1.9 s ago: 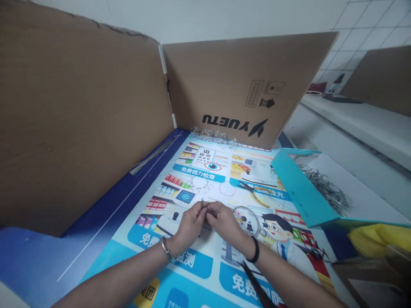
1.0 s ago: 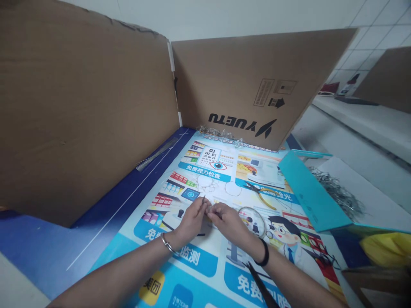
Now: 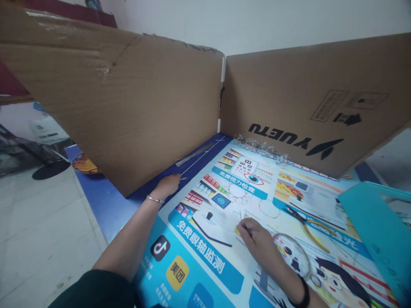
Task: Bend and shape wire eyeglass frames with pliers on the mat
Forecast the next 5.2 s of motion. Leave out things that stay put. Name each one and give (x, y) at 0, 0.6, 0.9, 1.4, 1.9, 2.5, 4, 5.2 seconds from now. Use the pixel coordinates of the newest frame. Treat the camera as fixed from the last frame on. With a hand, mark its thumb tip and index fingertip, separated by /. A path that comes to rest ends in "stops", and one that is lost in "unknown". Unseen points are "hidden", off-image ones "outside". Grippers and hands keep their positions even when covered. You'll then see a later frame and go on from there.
bundle of straight wire pieces: (181, 179) (178, 184) stops
small bunch of thin wires: (243, 220) (241, 220) (245, 230) (242, 238) (235, 233) (234, 235) (236, 237) (236, 237)
left hand: (178, 182)/(179, 182) (190, 182)/(189, 183) (243, 228)/(246, 227) (247, 233)/(241, 233) (230, 227)/(230, 232) (229, 224)/(228, 229) (228, 217)/(231, 218) (237, 220)/(235, 222)
right hand: (239, 225)/(242, 235) (240, 225)/(241, 234) (242, 234)/(238, 239) (241, 243)/(238, 249) (243, 239)/(244, 241) (245, 234)/(244, 239) (249, 234)/(248, 244) (255, 228)/(250, 231)

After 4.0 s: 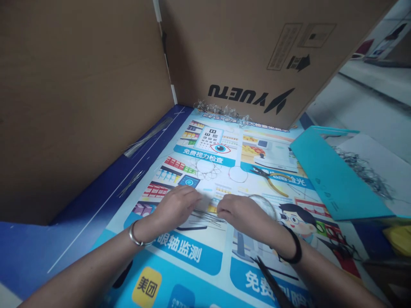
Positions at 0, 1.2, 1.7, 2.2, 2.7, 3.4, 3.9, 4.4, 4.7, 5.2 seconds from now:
thin silver wire piece: hidden (216, 197) (224, 185) (224, 185) (223, 185) (223, 185) (224, 187) stops
left hand: (197, 201)/(202, 200) (207, 200)/(205, 204) (216, 189)/(218, 191) (215, 190)/(215, 194) (212, 193)/(215, 196) (214, 185)/(219, 188) (225, 187)/(222, 187) stops
right hand: (222, 210)/(223, 219) (227, 201)/(223, 205) (234, 192)/(229, 193) (231, 193)/(226, 195) (231, 192)/(227, 196) (230, 190)/(225, 191) (229, 188)/(228, 188) (226, 190)/(229, 190) stops

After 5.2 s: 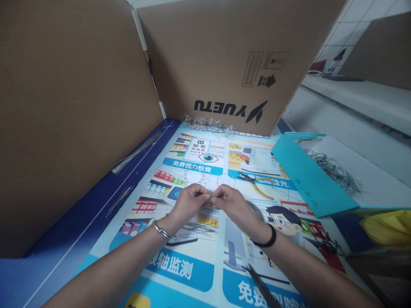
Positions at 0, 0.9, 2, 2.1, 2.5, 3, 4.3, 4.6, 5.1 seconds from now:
thin silver wire piece: (212, 197) (202, 188) hidden hidden hidden hidden hidden hidden hidden
left hand: (211, 195)/(209, 197) (196, 194)/(201, 197) (199, 209)/(198, 216) (201, 207)/(199, 214) (204, 204)/(202, 210) (204, 207)/(204, 212) (207, 199)/(208, 198) (212, 199)/(209, 197) (213, 199)/(209, 199)
right hand: (213, 200)/(216, 199) (217, 223)/(217, 229) (219, 215)/(218, 218) (218, 212)/(219, 218) (222, 205)/(218, 211) (222, 205)/(218, 211) (213, 200)/(214, 199) stops

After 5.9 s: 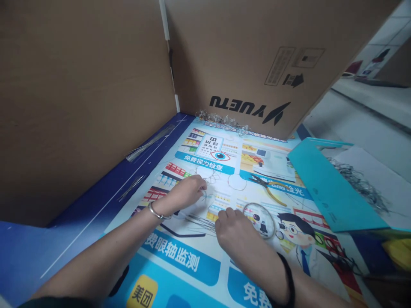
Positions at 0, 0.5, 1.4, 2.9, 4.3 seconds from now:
thin silver wire piece: hidden (217, 208) (220, 200) (221, 196) (221, 195)
left hand: (199, 190)/(204, 193) (206, 206)/(207, 213) (211, 206)/(210, 213) (212, 195)/(217, 198) (218, 196)/(216, 197)
right hand: (227, 228)/(223, 231) (228, 220)/(225, 223) (229, 210)/(226, 216) (225, 198)/(223, 198) (223, 195)/(224, 197)

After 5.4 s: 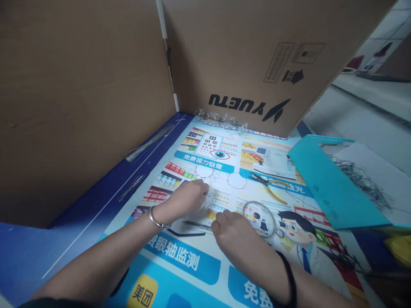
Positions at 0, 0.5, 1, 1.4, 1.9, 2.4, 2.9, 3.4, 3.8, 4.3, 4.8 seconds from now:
thin silver wire piece: hidden hidden hidden (219, 204) (218, 206) (217, 210) (219, 202) (221, 196) (222, 197) (221, 198) (213, 193)
left hand: (201, 193)/(202, 199) (207, 204)/(206, 210) unknown
right hand: (224, 231)/(218, 233) (228, 224)/(227, 230) (233, 224)/(230, 229) (228, 210)/(227, 215) (227, 214)/(229, 221) (226, 219)/(228, 226) (228, 209)/(226, 213) (228, 199)/(227, 203) (224, 193)/(226, 197) (222, 193)/(225, 198) (233, 218)/(234, 227)

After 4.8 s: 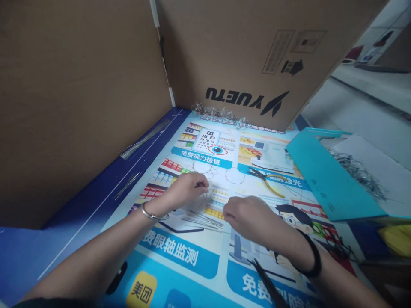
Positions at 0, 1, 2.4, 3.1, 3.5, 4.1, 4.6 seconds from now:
thin silver wire piece: (211, 188) (201, 187) hidden hidden hidden hidden hidden
thin silver wire piece: hidden hidden hidden (218, 207) (218, 200) (219, 193) (218, 193)
left hand: (206, 189)/(207, 191) (194, 187)/(196, 190) (207, 195)/(206, 200) (203, 211)/(202, 218) (204, 205)/(205, 212) (203, 198)/(208, 201) (210, 193)/(212, 197)
right hand: (231, 213)/(232, 221) (231, 231)/(227, 237) (231, 231)/(227, 235) (230, 219)/(228, 223) (230, 210)/(227, 215) (229, 198)/(225, 202) (223, 195)/(223, 196)

